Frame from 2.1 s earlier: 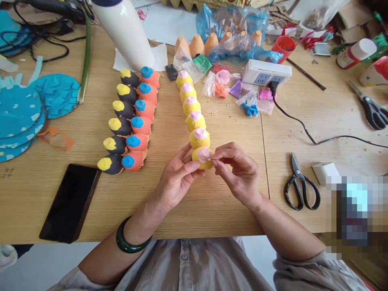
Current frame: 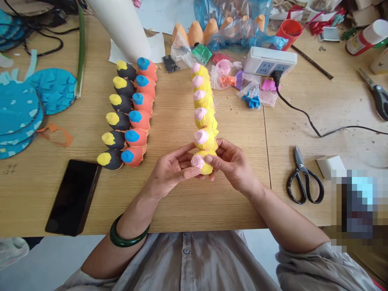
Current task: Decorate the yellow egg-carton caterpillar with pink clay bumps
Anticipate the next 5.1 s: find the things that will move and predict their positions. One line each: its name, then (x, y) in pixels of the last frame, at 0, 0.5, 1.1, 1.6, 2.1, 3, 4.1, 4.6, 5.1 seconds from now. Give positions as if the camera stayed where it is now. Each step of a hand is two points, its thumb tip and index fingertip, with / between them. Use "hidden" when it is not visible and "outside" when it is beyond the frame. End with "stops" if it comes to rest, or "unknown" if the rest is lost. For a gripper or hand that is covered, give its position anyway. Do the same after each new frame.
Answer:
yellow egg-carton caterpillar with pink bumps: (204, 108) (213, 111) (219, 109) (217, 106) (222, 104) (212, 108) (229, 96) (217, 103) (216, 106)
left hand: (201, 170)/(203, 142) (201, 163)/(204, 155) (200, 162)/(204, 149) (196, 155)/(206, 148) (185, 146)/(200, 145) (191, 153)/(201, 146) (202, 163)/(201, 142) (196, 159)/(199, 140) (202, 167)/(204, 138)
right hand: (203, 157)/(206, 150) (199, 160)/(211, 155) (200, 162)/(212, 155) (201, 157)/(210, 150) (201, 155)/(205, 149) (209, 150)/(208, 142) (206, 155)/(208, 145) (209, 150)/(210, 142) (209, 147)/(211, 143)

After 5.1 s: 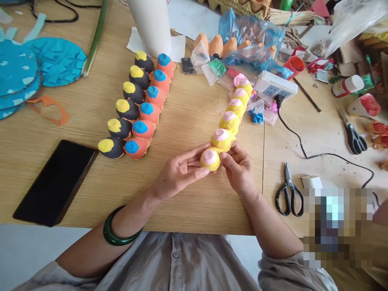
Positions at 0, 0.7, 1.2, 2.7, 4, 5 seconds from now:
yellow egg-carton caterpillar with pink bumps: (233, 116) (255, 118) (263, 119) (243, 114) stops
left hand: (211, 170)/(213, 142) (211, 165)/(219, 146) (209, 165)/(218, 145) (206, 170)/(219, 153) (206, 164)/(215, 158) (206, 164)/(218, 151)
right hand: (220, 152)/(219, 148) (216, 160)/(224, 160) (212, 167)/(221, 164) (211, 166)/(216, 163) (209, 168)/(212, 164) (211, 165)/(213, 161)

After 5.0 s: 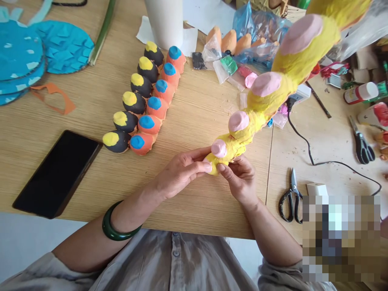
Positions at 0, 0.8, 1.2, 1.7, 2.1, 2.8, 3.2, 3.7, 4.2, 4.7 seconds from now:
yellow egg-carton caterpillar with pink bumps: (256, 113) (234, 115) (228, 115) (234, 116) (247, 115) (251, 113) (249, 114) (250, 110) (244, 122) (246, 115)
left hand: (214, 165)/(227, 152) (215, 163)/(225, 150) (219, 170)/(223, 155) (219, 174)/(227, 160) (218, 173)/(224, 160) (218, 175)/(227, 154) (207, 171)/(220, 161) (219, 171)/(225, 145) (219, 165)/(224, 144) (218, 166)/(220, 150)
right hand: (219, 167)/(221, 163) (230, 157)/(227, 144) (225, 160)/(222, 147) (227, 165)/(225, 154) (219, 170)/(219, 164) (224, 166)/(223, 158) (219, 169)/(219, 162) (227, 164)/(226, 152) (225, 160)/(223, 150) (220, 166)/(216, 158)

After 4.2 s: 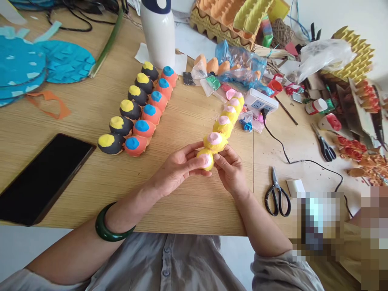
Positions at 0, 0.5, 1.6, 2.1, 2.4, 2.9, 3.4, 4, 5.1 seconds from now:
yellow egg-carton caterpillar with pink bumps: (226, 122) (227, 117) (235, 120) (237, 121) (235, 118) (212, 127) (207, 128) (202, 135) (201, 143)
left hand: (208, 157)/(212, 142) (207, 160)/(209, 149) (211, 164)/(211, 142) (210, 163)/(212, 144) (210, 166)/(209, 146) (200, 148)/(205, 144) (208, 158)/(199, 149) (202, 153)/(204, 148) (194, 144)/(190, 149)
right hand: (213, 155)/(211, 147) (209, 159)/(206, 154) (220, 154)/(216, 154) (217, 156)/(213, 157) (214, 159)/(210, 154) (223, 151)/(217, 156) (217, 157)/(211, 159) (212, 168)/(204, 164) (204, 154)/(200, 157)

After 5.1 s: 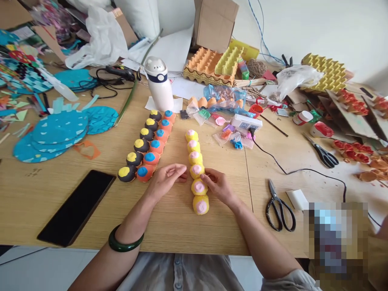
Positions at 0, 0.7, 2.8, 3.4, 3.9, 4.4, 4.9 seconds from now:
yellow egg-carton caterpillar with pink bumps: (196, 165) (195, 162) (175, 145) stops
small plastic bag of green clay: (203, 116) (203, 116) (203, 116) (203, 116) (202, 112) (209, 116) (207, 164)
left hand: (188, 167)/(188, 171) (201, 177)/(190, 157) (241, 178)/(249, 167) (206, 174)/(213, 164) (204, 175)/(212, 174) (201, 170)/(207, 168) (206, 172)/(205, 166)
right hand: (198, 174)/(197, 177) (203, 176)/(196, 171) (217, 160)/(208, 151) (223, 156)/(223, 152) (199, 122)/(200, 119) (212, 117)/(212, 124) (203, 172)/(204, 174)

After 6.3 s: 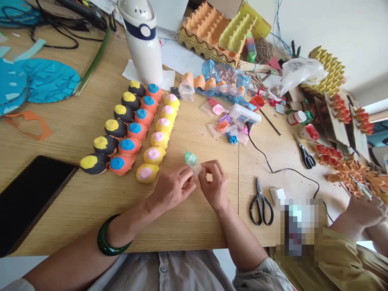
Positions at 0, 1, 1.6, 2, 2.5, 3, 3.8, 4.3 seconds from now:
small plastic bag of green clay: (192, 162) (193, 167) (193, 169) (192, 160) (192, 169) (194, 180) (193, 166) (196, 167)
left hand: (188, 175)/(187, 183) (192, 162)/(188, 160) (190, 164)/(191, 158) (197, 173)/(195, 171) (188, 169)/(191, 167) (191, 180)/(193, 184) (195, 166)/(192, 166) (196, 167)/(191, 166)
right hand: (201, 170)/(195, 170) (204, 164)/(210, 164) (202, 166)/(203, 163) (196, 171)/(196, 172) (196, 167)/(202, 164) (194, 168)/(202, 164) (194, 166)/(198, 167) (199, 166)/(201, 170)

